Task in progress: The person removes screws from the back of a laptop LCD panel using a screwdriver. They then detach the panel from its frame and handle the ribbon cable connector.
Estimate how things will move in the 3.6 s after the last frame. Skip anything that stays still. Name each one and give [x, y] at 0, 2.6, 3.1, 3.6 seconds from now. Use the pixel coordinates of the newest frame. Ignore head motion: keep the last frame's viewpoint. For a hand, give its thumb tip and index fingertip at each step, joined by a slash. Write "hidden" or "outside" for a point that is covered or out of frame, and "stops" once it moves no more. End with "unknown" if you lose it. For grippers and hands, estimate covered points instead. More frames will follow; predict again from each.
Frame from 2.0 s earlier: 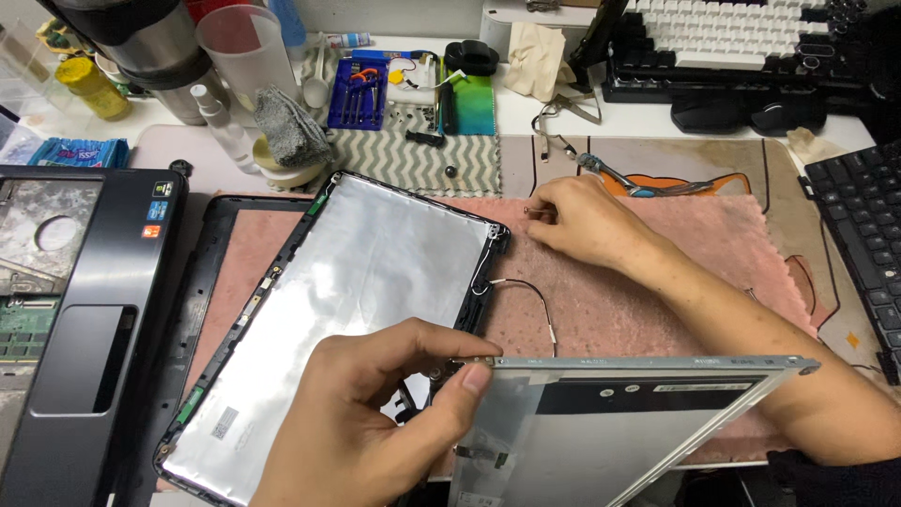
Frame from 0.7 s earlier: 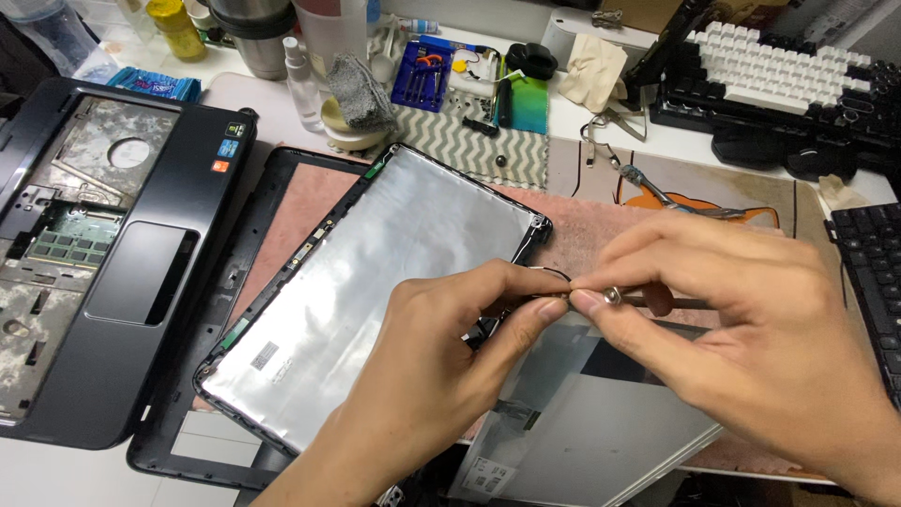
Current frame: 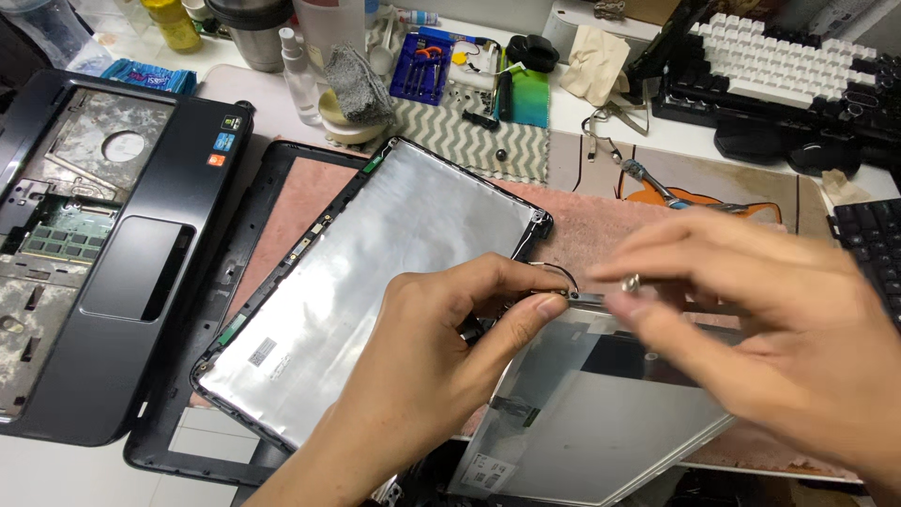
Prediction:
laptop LCD panel with hinges: [598, 401] [628, 398] [639, 402] [636, 405]
silver precision screwdriver: [645, 287] hidden hidden [630, 235]
left hand: [557, 314]/[569, 297] [564, 314]/[576, 314] [564, 315]/[570, 332] [569, 317]/[572, 336]

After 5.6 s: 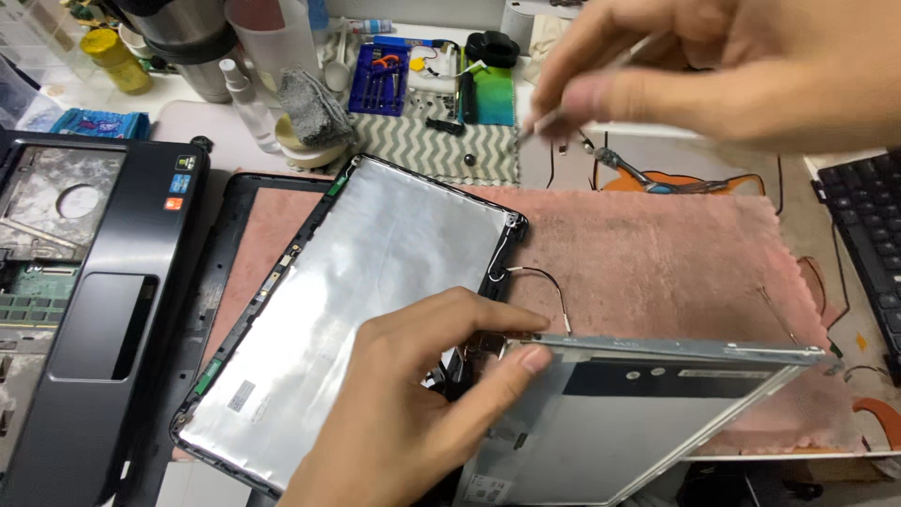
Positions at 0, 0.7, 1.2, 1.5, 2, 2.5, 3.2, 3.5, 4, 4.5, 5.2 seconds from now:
laptop LCD panel with hinges: [619, 420] [649, 382] [624, 377] [637, 380] [645, 397] [652, 402] [624, 412] [624, 412] [624, 412] [624, 412] [686, 443]
silver precision screwdriver: [577, 101] [474, 146] [463, 150] [466, 155] [491, 152] [485, 143] [470, 148] [493, 150] [653, 132] [874, 225] [877, 324]
left hand: [544, 359]/[546, 340] [545, 360]/[530, 365] [552, 353]/[549, 353] [561, 358]/[551, 353] [564, 370]/[555, 363] [568, 377]/[559, 363] [467, 168]/[450, 135] [493, 165]/[492, 151] [467, 165]/[464, 145] [671, 249]/[685, 262] [778, 368]/[779, 358]
right hand: [788, 51]/[711, 72] [463, 168]/[464, 155] [459, 166]/[481, 166] [466, 164]/[481, 175] [500, 157]/[505, 160] [510, 144]/[498, 155] [490, 151]/[463, 146] [496, 166]/[482, 154] [621, 163]/[617, 150] [782, 261]/[789, 240] [846, 347]/[822, 350]

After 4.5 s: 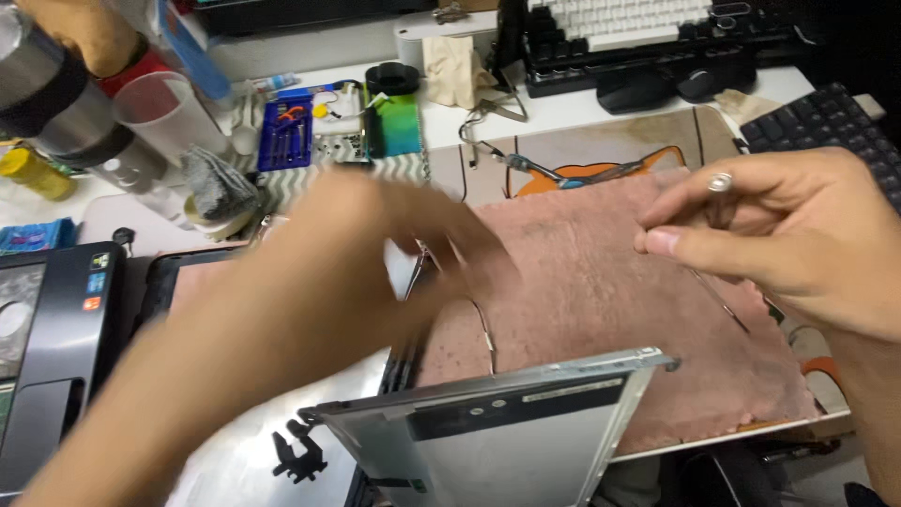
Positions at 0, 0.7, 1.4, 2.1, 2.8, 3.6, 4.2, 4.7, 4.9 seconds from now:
laptop LCD panel with hinges: [500, 444] [556, 463] [531, 466] [518, 465] [507, 462] stops
silver precision screwdriver: [719, 200] [713, 310] [706, 315] [687, 307] [699, 323] [681, 341] [688, 346] [685, 339] [726, 300]
left hand: [486, 279]/[505, 287] [610, 378]/[611, 367] [603, 384]/[608, 377] [599, 380]/[602, 374] [600, 381]/[597, 374] stops
right hand: [648, 251]/[650, 228] [687, 340]/[671, 344] [672, 356]/[641, 343] [654, 341]/[618, 341] [662, 344]/[651, 346] [652, 352]/[643, 345] [660, 349]/[636, 344] [674, 344]/[631, 333] [709, 313]/[669, 299]

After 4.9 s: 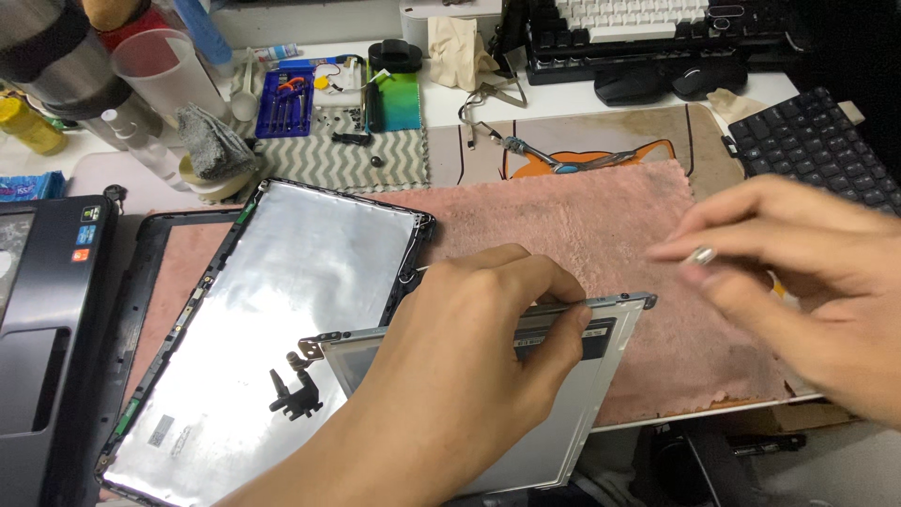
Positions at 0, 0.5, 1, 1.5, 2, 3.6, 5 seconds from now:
laptop LCD panel with hinges: [493, 403] [498, 409] [498, 406] [500, 406] [500, 408] [505, 406] [495, 359]
silver precision screwdriver: [704, 258] [731, 208] [681, 221] [680, 225] [673, 220] [666, 227] [722, 200]
left hand: [579, 325]/[578, 322] [579, 328]/[580, 323] [580, 329]/[581, 326] [579, 329]/[579, 326] [584, 331]/[582, 325] [577, 320]/[581, 291] unknown
right hand: [688, 270]/[651, 257] [735, 181]/[702, 182] [681, 203]/[658, 198] [681, 204]/[661, 208] [664, 203]/[649, 139] [642, 285]/[689, 251] [737, 220]/[722, 195]

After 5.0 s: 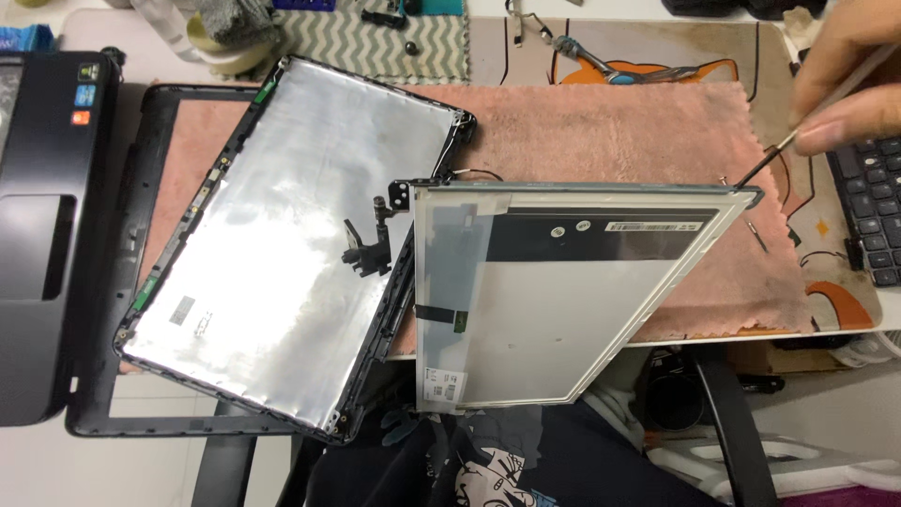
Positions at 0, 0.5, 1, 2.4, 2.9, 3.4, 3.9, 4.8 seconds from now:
laptop LCD panel with hinges: [542, 289] [542, 289] [542, 289] [580, 315] [539, 298] [546, 285] [579, 313] [819, 215]
silver precision screwdriver: [795, 134] [783, 133] [774, 132] [798, 172] [650, 30] [507, 64] hidden hidden

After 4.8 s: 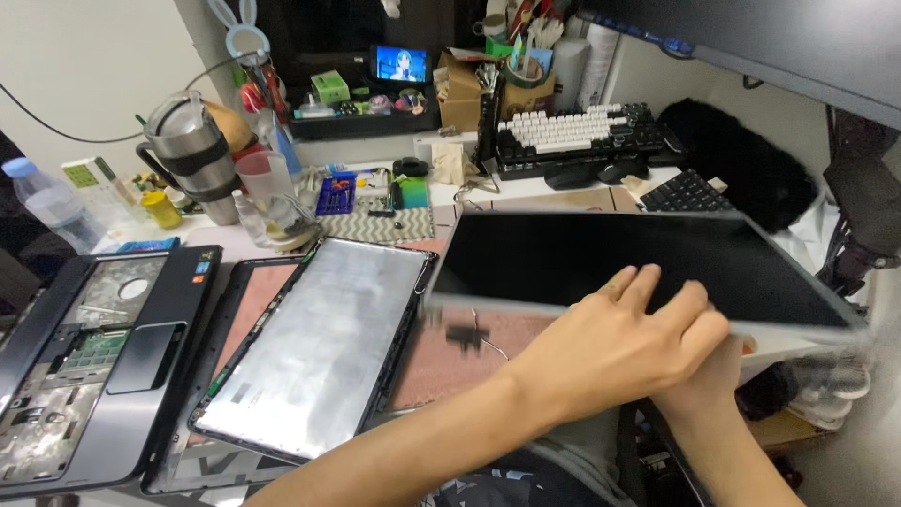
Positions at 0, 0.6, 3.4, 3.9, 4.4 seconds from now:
laptop LCD panel with hinges: [619, 265] [647, 269] [656, 263] [620, 238] [578, 209]
foil-lined laptop lid cover: [324, 345] [324, 345] [465, 322] [459, 305] [453, 277]
left hand: [678, 321]/[681, 339] [571, 340]/[597, 325] [462, 386]/[474, 373] [464, 365]/[467, 361] [441, 310]/[440, 294]
right hand: [652, 325]/[661, 307] [664, 318]/[671, 282] [706, 279]/[697, 255] unknown

